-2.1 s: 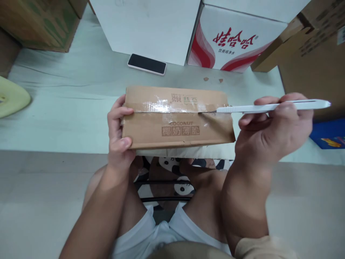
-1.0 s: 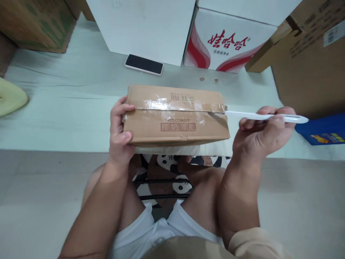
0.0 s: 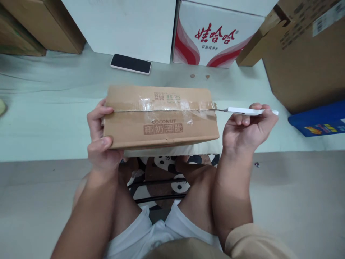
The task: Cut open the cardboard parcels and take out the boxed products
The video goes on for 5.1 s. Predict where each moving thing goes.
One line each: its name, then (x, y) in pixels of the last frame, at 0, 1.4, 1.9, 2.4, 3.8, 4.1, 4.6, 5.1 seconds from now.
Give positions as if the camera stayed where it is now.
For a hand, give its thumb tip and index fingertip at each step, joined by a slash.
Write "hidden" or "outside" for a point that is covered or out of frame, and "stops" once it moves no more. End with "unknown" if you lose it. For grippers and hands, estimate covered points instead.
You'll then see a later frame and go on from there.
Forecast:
coconut-printed cardboard parcel: (161, 117) (158, 118) hidden hidden (162, 118) (162, 119) (165, 119) (177, 130)
white utility knife: (248, 111) (247, 105) (245, 104) (256, 104) (268, 118) (221, 108) (226, 112) (234, 118)
left hand: (110, 147)/(108, 114) (104, 140)/(108, 121) unknown
right hand: (261, 108)/(263, 111) (271, 90)/(262, 101) (237, 96)/(241, 101) (228, 99)/(239, 103) (258, 111)/(256, 108) (210, 117)/(210, 113) (231, 112)/(213, 115) (231, 134)/(222, 136)

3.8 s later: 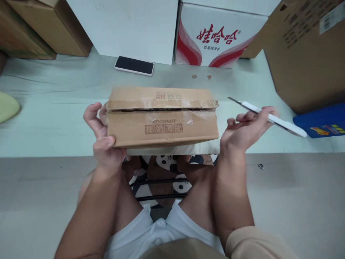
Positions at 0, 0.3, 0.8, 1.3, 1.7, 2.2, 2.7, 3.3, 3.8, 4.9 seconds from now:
coconut-printed cardboard parcel: (163, 117) (162, 118) (167, 118) (172, 128) (175, 138) (175, 118) (162, 127) (163, 115) (165, 110) (181, 102)
white utility knife: (268, 117) (222, 108) (214, 111) (207, 114) stops
light blue product box: hidden hidden hidden (171, 132) (171, 132) (171, 132) (171, 132) (171, 132) (177, 114) (184, 102)
left hand: (115, 141)/(98, 107) (113, 142)/(102, 112) (112, 139)/(104, 115) (49, 134)/(101, 136) (132, 156)/(153, 133) (150, 129)/(160, 100) (122, 114)/(103, 110) (150, 95)/(115, 106) (153, 89)/(129, 101) (155, 136)/(170, 86)
right hand: (259, 110)/(257, 108) (211, 117)/(211, 113) (229, 111)/(212, 115) (227, 132)/(220, 135) (200, 183)/(198, 145) (199, 167)/(196, 145) (199, 161)/(191, 144) (215, 136)/(203, 128) (213, 113)/(208, 109) (208, 119)/(206, 103)

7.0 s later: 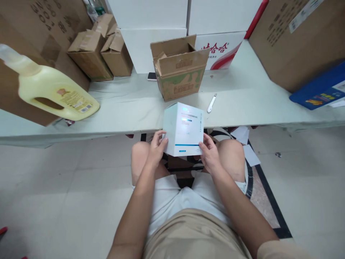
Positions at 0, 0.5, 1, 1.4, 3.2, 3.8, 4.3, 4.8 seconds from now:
coconut-printed cardboard parcel: (180, 70) (180, 70) (180, 70) (180, 70) (174, 61) (264, 53) (262, 52) (260, 51)
light blue product box: (183, 129) (191, 42) (215, 47) (255, 89) (206, 44) (206, 44) (206, 44) hidden
left hand: (167, 137)/(165, 130) (171, 82)/(164, 64) (188, 98)/(188, 80) (193, 110)/(189, 116) (203, 103)/(202, 108) (204, 105)/(201, 111) stops
right hand: (200, 141)/(201, 134) (198, 85)/(208, 62) (231, 96)/(236, 79) (267, 100)/(267, 96) (204, 61)/(202, 61) (287, 80)/(284, 74) unknown

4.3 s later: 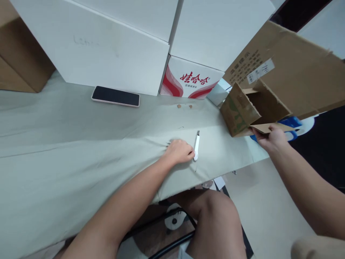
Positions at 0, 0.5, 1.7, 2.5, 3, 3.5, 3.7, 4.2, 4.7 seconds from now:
coconut-printed cardboard parcel: (249, 104) (240, 98) (226, 86) (227, 87) (227, 88) (227, 88) (227, 88) hidden hidden
plain narrow cardboard parcel: (23, 52) (23, 52) (23, 52) (23, 52) (23, 52) (23, 52) (23, 52) outside (20, 104)
left hand: (192, 152)/(187, 156) (192, 151)/(187, 157) (192, 152)/(186, 158) (192, 154)/(186, 159) (194, 155)/(188, 158) (187, 146)/(182, 153) (120, 101)/(115, 105) (55, 73)/outside (10, 144)/outside

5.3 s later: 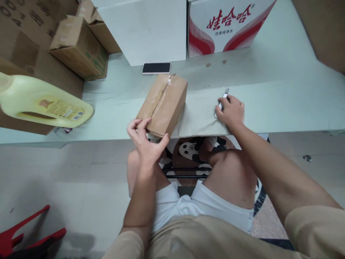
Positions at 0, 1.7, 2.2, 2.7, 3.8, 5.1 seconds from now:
white utility knife: (222, 103) (229, 84) (233, 84) (229, 88) (241, 92) (219, 88)
plain narrow cardboard parcel: (163, 105) hidden (173, 122) (172, 122) (179, 98) (179, 114)
right hand: (216, 106)/(217, 101) (211, 87)/(206, 96) (215, 85)/(208, 95) (208, 93)/(203, 99) (229, 81)/(226, 82) (224, 89)/(227, 89)

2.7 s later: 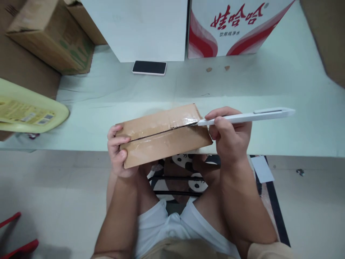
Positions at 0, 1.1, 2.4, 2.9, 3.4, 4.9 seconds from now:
white utility knife: (243, 117) (251, 116) (226, 109) stops
plain narrow cardboard parcel: (164, 135) (186, 108) (172, 128) (176, 129) (191, 124) (158, 130)
white Su-per Meal box: hidden (189, 91) (189, 91) (189, 91) (189, 91) (174, 134)
left hand: (121, 152)/(128, 147) (142, 117)/(141, 112) (116, 130)/(144, 130) (124, 142)/(140, 137) (150, 121)/(136, 126) (111, 129)/(90, 134)
right hand: (211, 117)/(204, 122) (239, 101)/(234, 100) (232, 112)/(236, 112) (199, 141)/(190, 133) (224, 125)/(215, 121) (196, 151)/(198, 116)

